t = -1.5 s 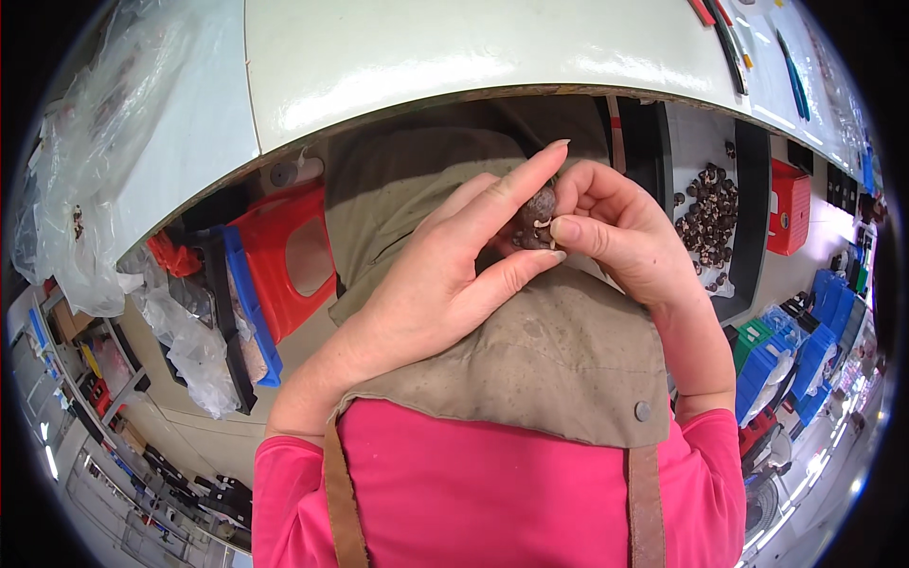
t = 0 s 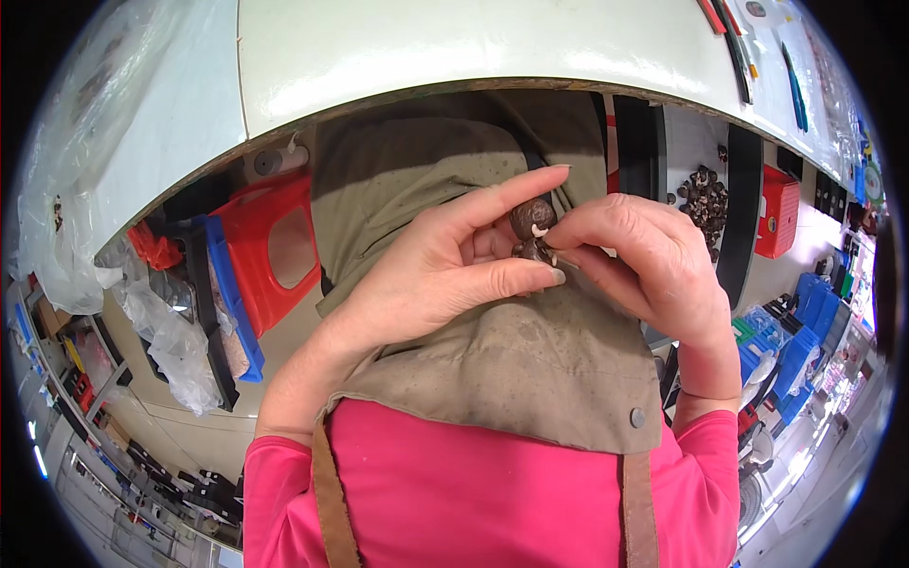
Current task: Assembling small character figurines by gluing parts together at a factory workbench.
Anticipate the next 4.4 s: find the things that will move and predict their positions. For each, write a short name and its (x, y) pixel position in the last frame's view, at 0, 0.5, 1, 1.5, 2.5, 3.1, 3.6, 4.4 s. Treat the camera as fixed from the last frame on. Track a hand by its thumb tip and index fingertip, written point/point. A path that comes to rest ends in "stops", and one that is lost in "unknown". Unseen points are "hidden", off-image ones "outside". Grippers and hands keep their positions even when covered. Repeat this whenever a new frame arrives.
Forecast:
brown character figurine: (535, 233) (527, 222) (538, 148) (502, 161) (522, 220) (512, 256) (514, 242) (510, 227)
small dark brown figurine part: hidden (538, 236) (619, 36) (648, 19) stops
white needle-tip glue bottle: (754, 9) (754, 9) (754, 9) (754, 9) (761, 262) (707, 295) (704, 273) (712, 260)
left hand: (552, 275)/(558, 175) (535, 271)/(544, 171) (551, 199)/(543, 86) (516, 210)/(500, 99) (529, 271)/(540, 162) (520, 310)/(532, 194) (521, 299)/(533, 181) (515, 279)/(532, 156)
right hand: (575, 255)/(568, 238) (567, 241)/(561, 220) (661, 42)/(660, 32) unknown

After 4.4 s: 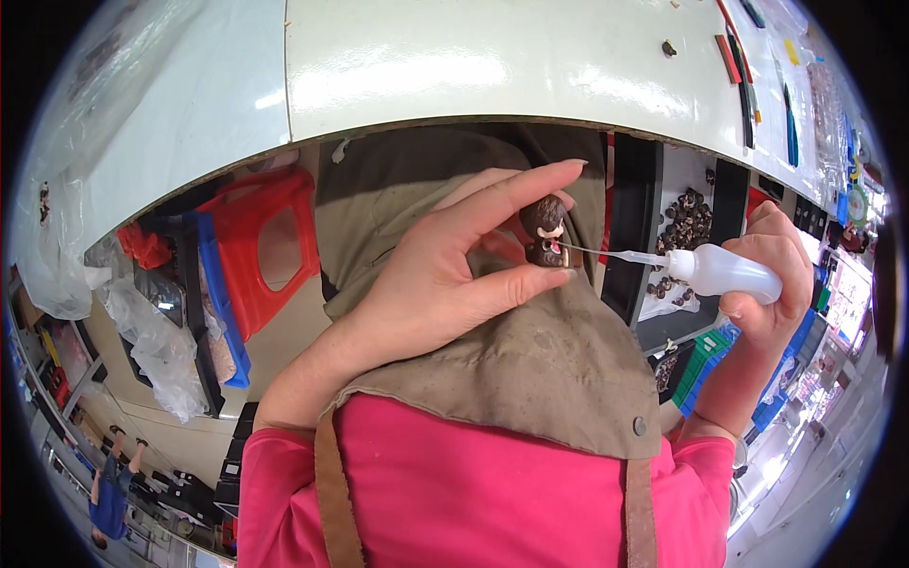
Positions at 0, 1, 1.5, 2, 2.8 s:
brown character figurine: (547, 233) (542, 225) (540, 221) (542, 218) (538, 214)
white needle-tip glue bottle: (721, 273) (718, 265) (716, 261) (715, 258) (714, 252)

